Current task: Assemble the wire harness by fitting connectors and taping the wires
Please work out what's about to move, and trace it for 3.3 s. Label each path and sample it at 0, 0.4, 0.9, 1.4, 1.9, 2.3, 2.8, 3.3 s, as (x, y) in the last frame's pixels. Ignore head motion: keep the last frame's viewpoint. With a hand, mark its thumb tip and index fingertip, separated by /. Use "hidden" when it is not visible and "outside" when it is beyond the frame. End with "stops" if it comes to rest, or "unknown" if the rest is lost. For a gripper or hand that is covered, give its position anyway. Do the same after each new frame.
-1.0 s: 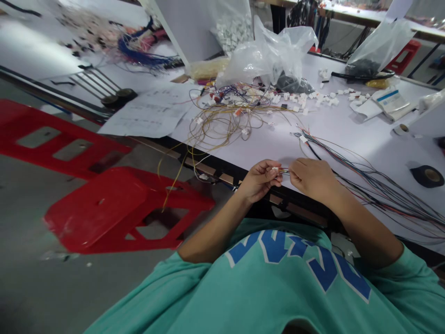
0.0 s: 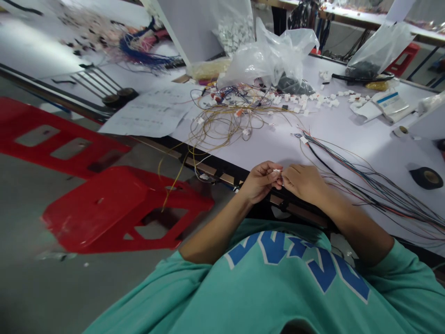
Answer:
multicolored wire harness: (365, 193) (374, 196) (369, 200) (376, 200) (379, 195) (375, 197) (392, 203) (388, 196)
left hand: (282, 175)/(281, 170) (283, 171)/(280, 166) (266, 171)/(264, 170) (309, 161)/(312, 158) (307, 157)/(305, 158) (302, 159)/(300, 163) (329, 173)/(328, 173) (314, 165)/(323, 167)
right hand: (282, 177)/(282, 180) (285, 171)/(285, 168) (373, 166)/(371, 159) (386, 182)/(381, 175) (347, 189)/(344, 191) (369, 184)/(371, 186) (344, 195)/(346, 195) (400, 189)/(393, 186)

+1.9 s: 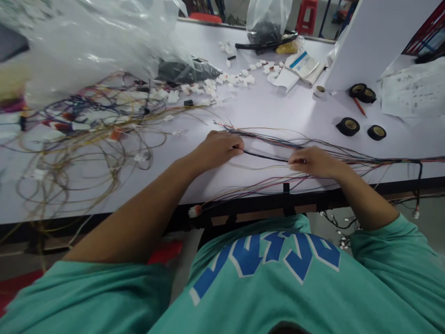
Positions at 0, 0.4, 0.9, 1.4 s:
multicolored wire harness: (316, 160) (312, 164) (326, 164) (324, 157)
left hand: (240, 151)/(240, 153) (234, 157)/(237, 161) (262, 161)/(265, 160) (249, 157)/(257, 157)
right hand: (290, 167)/(290, 169) (303, 156)/(305, 156) (289, 174)/(290, 174) (332, 145)/(328, 145)

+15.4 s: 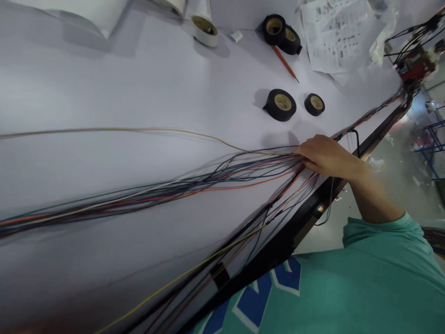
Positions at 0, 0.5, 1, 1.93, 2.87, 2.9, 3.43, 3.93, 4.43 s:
multicolored wire harness: (257, 176) (256, 160) (259, 140) (294, 108) (293, 115) (291, 115) (269, 133) (262, 114) (252, 124)
right hand: (302, 161)/(294, 160) (303, 148)/(302, 149) (302, 139)/(302, 138) (324, 117)/(325, 114) (322, 124)/(325, 122) (320, 126)/(323, 124) (302, 152)/(295, 152) (324, 126)/(326, 126) (305, 140)/(304, 134)

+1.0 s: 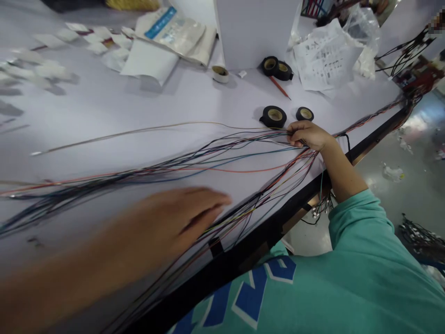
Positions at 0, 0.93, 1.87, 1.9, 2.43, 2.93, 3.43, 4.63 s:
multicolored wire harness: (254, 144) (282, 117) (280, 121) (278, 122) (262, 138) (253, 123) (245, 130) (300, 146)
left hand: (217, 210)/(227, 208) (295, 146)/(293, 150) (291, 152)/(291, 154) (289, 152)/(289, 153) (251, 147)/(255, 152) (188, 140)/(195, 144) (176, 145)/(181, 136) (172, 142)/(176, 129)
right hand: (291, 142)/(290, 140) (306, 121)/(306, 118) (304, 126)/(306, 125) (303, 128)/(305, 126) (292, 153)/(287, 153) (306, 128)/(308, 128) (286, 138)/(286, 134) unknown

